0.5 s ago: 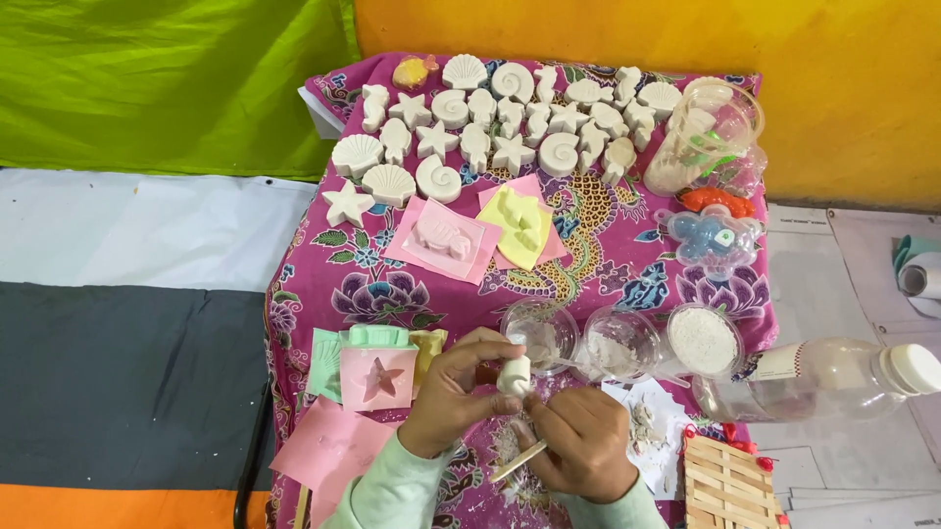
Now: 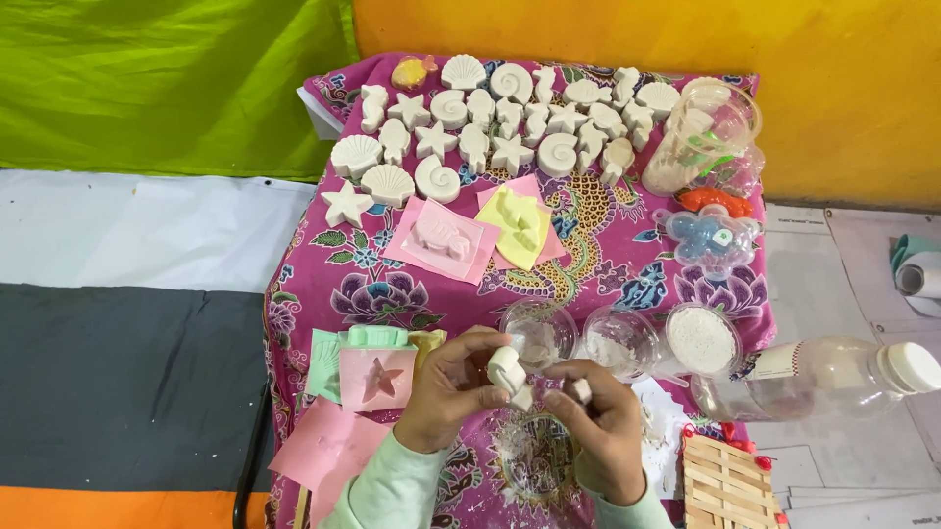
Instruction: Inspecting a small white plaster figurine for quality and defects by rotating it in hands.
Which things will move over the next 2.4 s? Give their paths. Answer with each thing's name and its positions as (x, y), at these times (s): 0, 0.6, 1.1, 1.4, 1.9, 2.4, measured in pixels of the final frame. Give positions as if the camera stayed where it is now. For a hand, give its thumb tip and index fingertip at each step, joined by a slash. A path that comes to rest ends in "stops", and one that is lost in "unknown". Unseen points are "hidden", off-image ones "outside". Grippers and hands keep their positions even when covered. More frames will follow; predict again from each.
small white plaster figurine: (509, 376) (518, 392) (509, 388) (513, 390) (511, 387) (517, 394)
wooden craft stick: (581, 391) (596, 375) (530, 391) (513, 408) (515, 408) (506, 415)
left hand: (511, 401)/(512, 341) (515, 417)/(519, 362) (498, 397)/(517, 342) (497, 393)/(520, 347) (493, 388)/(517, 346) (502, 393)/(528, 353)
right hand: (548, 399)/(546, 375) (555, 385)/(547, 379) (548, 415)/(546, 398) (537, 425)/(545, 420) (540, 425)/(550, 421) (534, 431)/(542, 425)

